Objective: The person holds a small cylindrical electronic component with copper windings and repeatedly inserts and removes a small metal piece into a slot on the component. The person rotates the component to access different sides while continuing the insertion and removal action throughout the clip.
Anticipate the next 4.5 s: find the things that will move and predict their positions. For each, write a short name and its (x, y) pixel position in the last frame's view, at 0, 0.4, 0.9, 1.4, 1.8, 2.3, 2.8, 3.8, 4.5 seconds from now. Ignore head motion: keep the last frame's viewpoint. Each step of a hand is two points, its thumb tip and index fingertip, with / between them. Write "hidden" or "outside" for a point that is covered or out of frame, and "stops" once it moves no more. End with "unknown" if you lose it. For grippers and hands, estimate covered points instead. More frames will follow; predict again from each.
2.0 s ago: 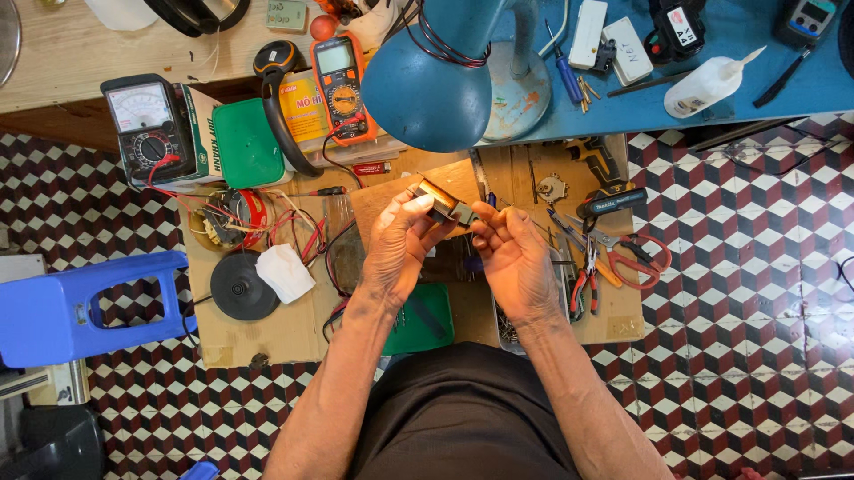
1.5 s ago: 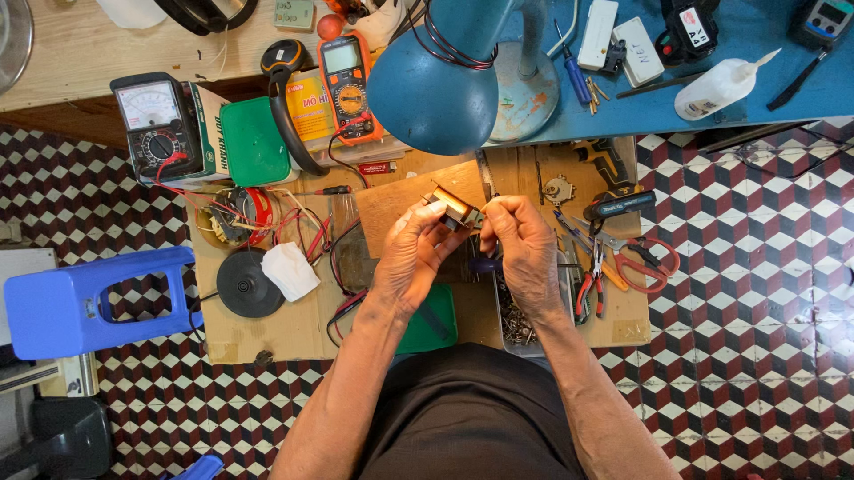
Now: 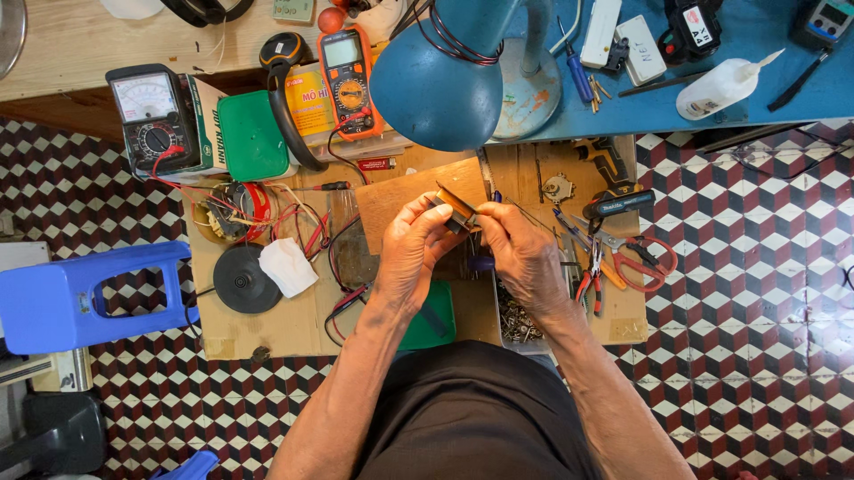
small bobbin with copper windings: (455, 209) (452, 210) (450, 208) (454, 209) (458, 208) (464, 211) (474, 232) (489, 254) (499, 258)
left hand: (442, 210)/(446, 196) (434, 209)/(440, 203) (434, 206)/(441, 202) (438, 209)/(446, 200) (449, 209)/(442, 191) (466, 221)/(458, 187) (476, 243)/(471, 205) (486, 265)/(488, 223) (489, 285)/(500, 235)
right hand: (484, 220)/(482, 210) (488, 214)/(482, 208) (494, 208)/(484, 211) (503, 206)/(492, 205) (496, 210)/(485, 212) (502, 184)/(492, 194) (492, 176)/(479, 182) (504, 163)/(490, 168) (498, 177)/(484, 185)

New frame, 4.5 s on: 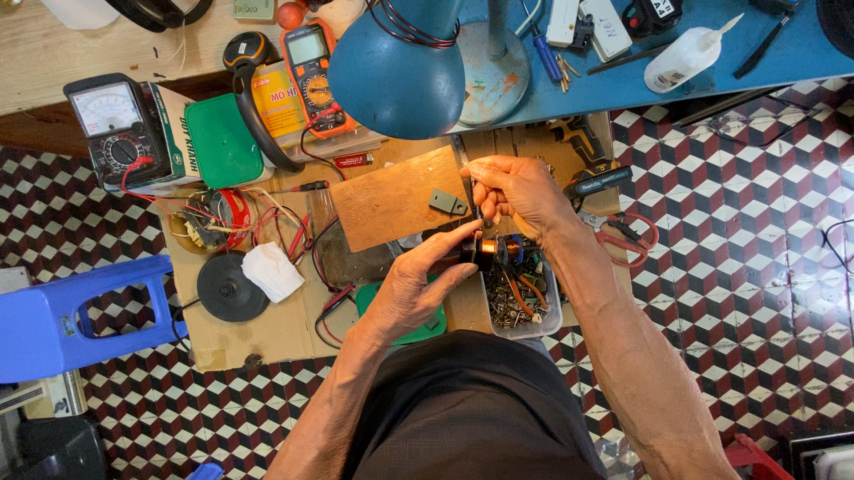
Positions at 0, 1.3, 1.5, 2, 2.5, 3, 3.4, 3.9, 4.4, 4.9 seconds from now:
small bobbin with copper windings: (483, 247) (427, 183) (426, 187) (427, 186) (429, 187) (436, 189) (444, 195) (467, 224) (473, 236) (480, 241)
left hand: (475, 274)/(482, 223) (407, 189)/(417, 183) (406, 189)/(416, 184) (407, 190)/(416, 186) (414, 192)/(418, 176) (437, 200)/(421, 172) (446, 209)/(432, 173) (464, 232)/(458, 195) (469, 243)/(466, 205) (472, 249)/(472, 211)
right hand: (478, 165)/(465, 174) (503, 202)/(492, 191) (496, 204)/(484, 195) (489, 205)/(475, 198) (492, 203)/(478, 195) (486, 193)/(472, 190) (481, 190)/(470, 189) (475, 171)/(467, 169) (478, 162)/(473, 163) (477, 162)/(469, 168)

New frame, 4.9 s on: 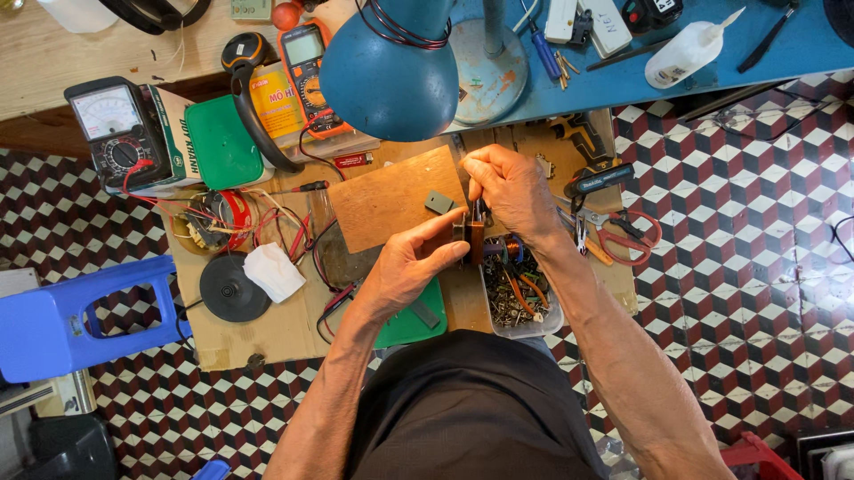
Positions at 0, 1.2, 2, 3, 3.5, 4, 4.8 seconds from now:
small bobbin with copper windings: (472, 241) (475, 234) (412, 192) (413, 194) (423, 195) (439, 212) (454, 237)
left hand: (463, 249)/(464, 211) (467, 259)/(468, 216) (395, 197)/(400, 189) (403, 198)/(408, 187) (423, 205)/(402, 184) (443, 227)/(432, 192) (451, 247)/(448, 204)
right hand: (468, 161)/(460, 168) (475, 171)/(467, 176) (496, 191)/(485, 186) (478, 201)/(466, 193) (470, 190)/(459, 189) (457, 188)/(452, 184) (454, 168)/(450, 167)

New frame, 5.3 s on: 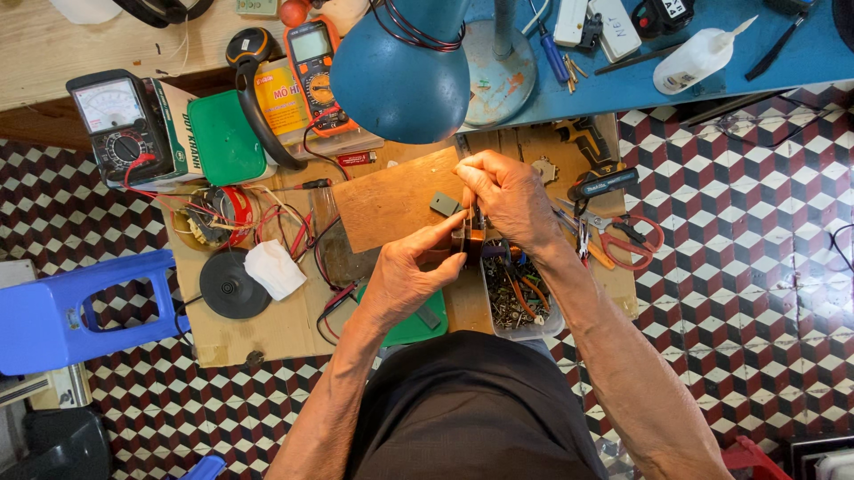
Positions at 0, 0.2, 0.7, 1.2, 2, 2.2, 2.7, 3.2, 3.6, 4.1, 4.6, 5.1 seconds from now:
small bobbin with copper windings: (472, 235) (476, 237) (477, 237) (426, 197) (428, 194) (431, 194) (425, 197) (433, 196) (434, 202) (460, 233) stops
left hand: (463, 261)/(465, 212) (465, 264)/(469, 213) (464, 263)/(470, 215) (407, 207)/(415, 185) (408, 199)/(418, 192) (412, 201)/(420, 195) (407, 203)/(414, 195) (427, 205)/(412, 187) (431, 212)/(415, 188) (458, 243)/(451, 205) (459, 247)/(455, 209) (454, 247)/(456, 211)
right hand: (461, 170)/(456, 172) (462, 170)/(458, 178) (465, 173)/(461, 183) (474, 186)/(464, 183) (469, 203)/(463, 193) (473, 200)/(467, 190) (479, 197)/(471, 189) (461, 192)/(455, 184) (455, 190)/(451, 183) (448, 175)/(447, 169) (448, 167)/(446, 168) (457, 156)/(453, 160)

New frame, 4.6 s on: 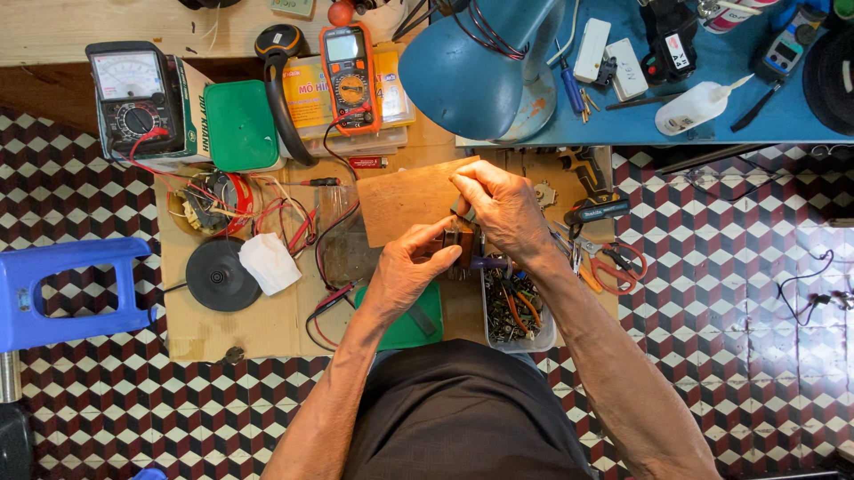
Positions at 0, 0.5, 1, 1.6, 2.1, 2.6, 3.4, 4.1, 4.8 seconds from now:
small bobbin with copper windings: (459, 248) (459, 244) (467, 244) (466, 239) (467, 239) (466, 238) (467, 225) (463, 216) (449, 209)
left hand: (457, 255)/(454, 220) (453, 254)/(456, 222) (457, 266)/(463, 224) (458, 261)/(463, 219) (458, 260)/(462, 219) (456, 257)/(462, 218) (480, 261)/(447, 228) (462, 250)/(444, 235) (449, 239)/(431, 225)
right hand: (458, 179)/(453, 180) (465, 170)/(458, 175) (461, 182)/(455, 189) (467, 186)/(461, 192) (463, 187)/(455, 195) (463, 196)/(456, 205) (486, 175)/(477, 181) (489, 166)/(481, 170) (480, 161)/(472, 167)

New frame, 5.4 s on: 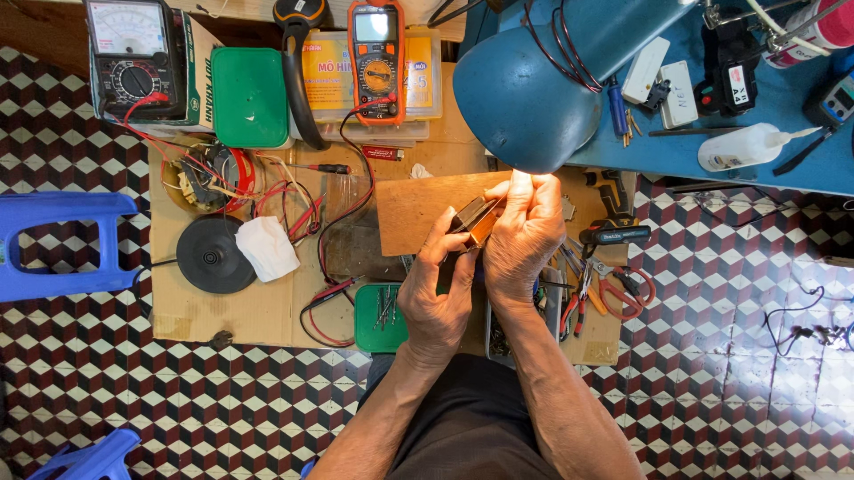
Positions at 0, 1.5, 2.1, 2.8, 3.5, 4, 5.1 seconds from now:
small bobbin with copper windings: (478, 220) (487, 253) (448, 190) (449, 190) (447, 193) (454, 199) (464, 203)
left hand: (475, 255)/(460, 238) (475, 271)/(490, 229) (429, 185)/(442, 188) (430, 179)/(445, 187) (438, 186)/(438, 188) (439, 189)/(441, 187) (446, 189)/(447, 188)
right hand: (521, 172)/(509, 182) (491, 192)/(482, 197) (541, 229)/(526, 222) (556, 226)/(537, 221) (529, 260)/(512, 258) (480, 222)/(485, 196) (486, 221)/(496, 199)

